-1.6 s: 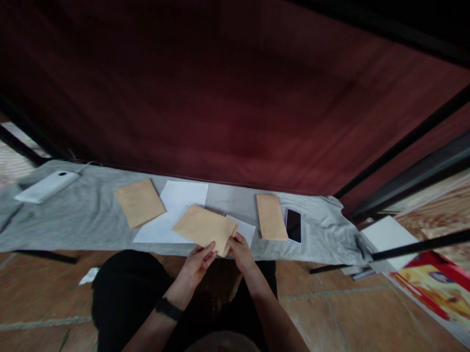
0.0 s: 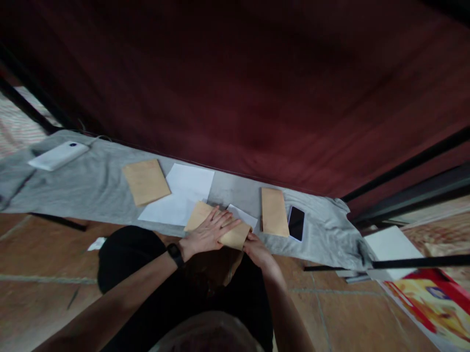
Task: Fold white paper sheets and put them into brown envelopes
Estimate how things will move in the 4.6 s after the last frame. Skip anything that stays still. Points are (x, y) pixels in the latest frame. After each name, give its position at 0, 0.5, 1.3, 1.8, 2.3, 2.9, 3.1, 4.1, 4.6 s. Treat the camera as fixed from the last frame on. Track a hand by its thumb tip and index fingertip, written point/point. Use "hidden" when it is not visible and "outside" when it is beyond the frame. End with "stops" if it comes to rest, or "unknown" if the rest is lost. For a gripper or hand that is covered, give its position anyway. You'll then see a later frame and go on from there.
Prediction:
brown envelope: (218, 226) (215, 230) (198, 220) (196, 219) (194, 218) (194, 218) (195, 218) (217, 219) (220, 220)
left hand: (221, 242)/(239, 221) (219, 249)/(238, 229) (202, 230)/(211, 205) (199, 230)/(207, 205) (199, 230)/(206, 204) (200, 229)/(207, 203) (201, 229)/(208, 203) (220, 233)/(230, 207) (223, 234)/(233, 208)

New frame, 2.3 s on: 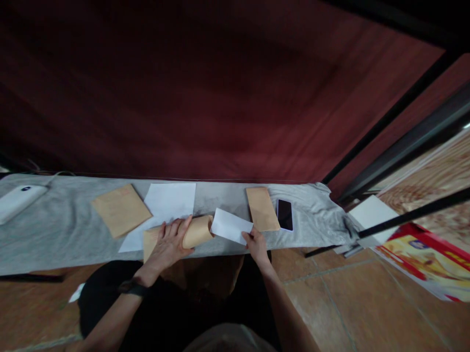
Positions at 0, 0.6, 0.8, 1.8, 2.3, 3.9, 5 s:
brown envelope: (181, 236) (180, 235) (181, 235) (205, 231) (208, 230) (224, 214) (221, 211)
left hand: (189, 246)/(190, 218) (190, 245)/(191, 217) (190, 245)/(192, 217) (211, 244)/(215, 215) (214, 244)/(218, 216) (215, 237)/(211, 225) (229, 242)/(231, 229)

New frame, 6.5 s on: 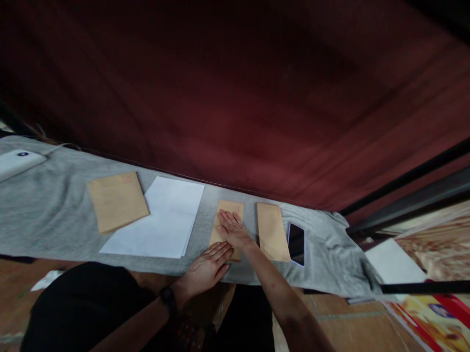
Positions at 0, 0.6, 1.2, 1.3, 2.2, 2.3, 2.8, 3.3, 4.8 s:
brown envelope: (228, 229) (227, 226) (227, 228) (228, 229) (228, 230) (228, 231) (228, 230) (238, 221) (227, 225)
left hand: (227, 267)/(234, 252) (223, 267)/(230, 260) (213, 258)/(220, 254) (213, 257)/(220, 254) (211, 268)/(219, 257) (211, 267)/(218, 257) (212, 253)/(213, 236) (231, 247)/(233, 231) (219, 250)/(229, 245)
right hand: (220, 228)/(218, 215) (219, 252)/(214, 240) (233, 259)/(227, 256) (233, 258)/(227, 255) (227, 273)/(226, 257) (229, 273)/(228, 257) (228, 268)/(226, 254) (237, 250)/(232, 249) (240, 258)/(237, 256)

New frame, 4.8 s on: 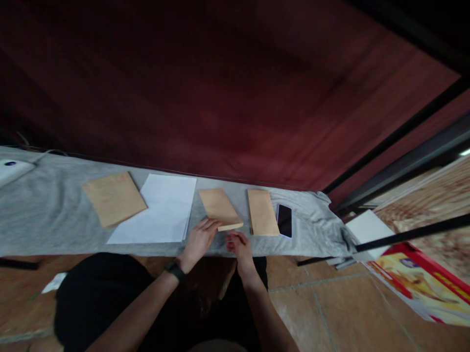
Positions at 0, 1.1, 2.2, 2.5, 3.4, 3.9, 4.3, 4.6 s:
left hand: (215, 230)/(223, 225) (215, 239)/(233, 233) (211, 243)/(225, 238) (219, 237)/(227, 228) (227, 202)/(229, 193) (226, 208)/(231, 201) (225, 220)/(231, 211) (223, 235)/(229, 222)
right hand: (233, 234)/(232, 233) (236, 234)/(226, 225) stops

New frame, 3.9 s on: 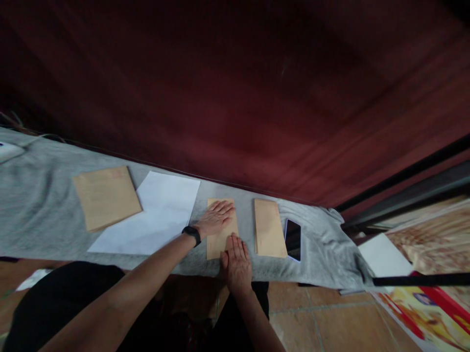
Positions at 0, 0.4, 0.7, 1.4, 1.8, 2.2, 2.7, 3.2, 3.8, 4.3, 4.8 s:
left hand: (230, 219)/(235, 210) (228, 233)/(235, 222) (224, 251)/(232, 236) (210, 289)/(224, 256) (211, 293)/(224, 256) (211, 290)/(225, 257) (211, 284)/(226, 260) (209, 296)/(227, 257) (209, 289)/(226, 259) (204, 278)/(220, 262) (225, 249)/(233, 238)
right hand: (225, 253)/(229, 238) (226, 254)/(229, 238) (227, 254)/(229, 239) (230, 258)/(233, 241) (218, 235)/(216, 221) (219, 215)/(222, 204) (208, 227)/(205, 216) (213, 208)/(219, 197) (225, 239)/(227, 224) (222, 272)/(223, 253) (219, 277)/(220, 255)

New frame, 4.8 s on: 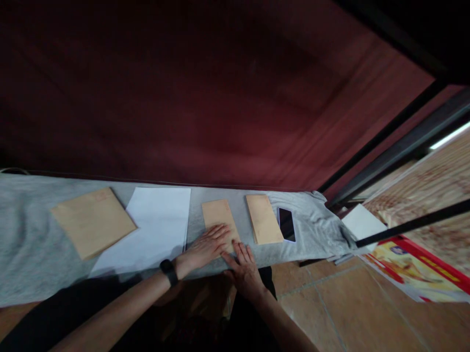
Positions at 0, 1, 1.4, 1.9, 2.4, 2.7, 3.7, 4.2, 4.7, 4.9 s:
left hand: (226, 246)/(232, 235) (225, 220)/(229, 210) (226, 243)/(234, 232) (225, 271)/(230, 249) (224, 278)/(229, 252) (224, 267)/(227, 252) (202, 227)/(208, 218) (214, 255)/(220, 240) (218, 258)/(222, 239) (220, 251)/(226, 235)
right hand: (226, 273)/(223, 253) (227, 272)/(223, 253) (227, 274)/(223, 254) (235, 268)/(227, 254) (238, 256)/(235, 243) (237, 243)/(237, 239) (232, 244)/(226, 227) (216, 257)/(214, 236) (227, 252)/(225, 237) (225, 253)/(225, 237)

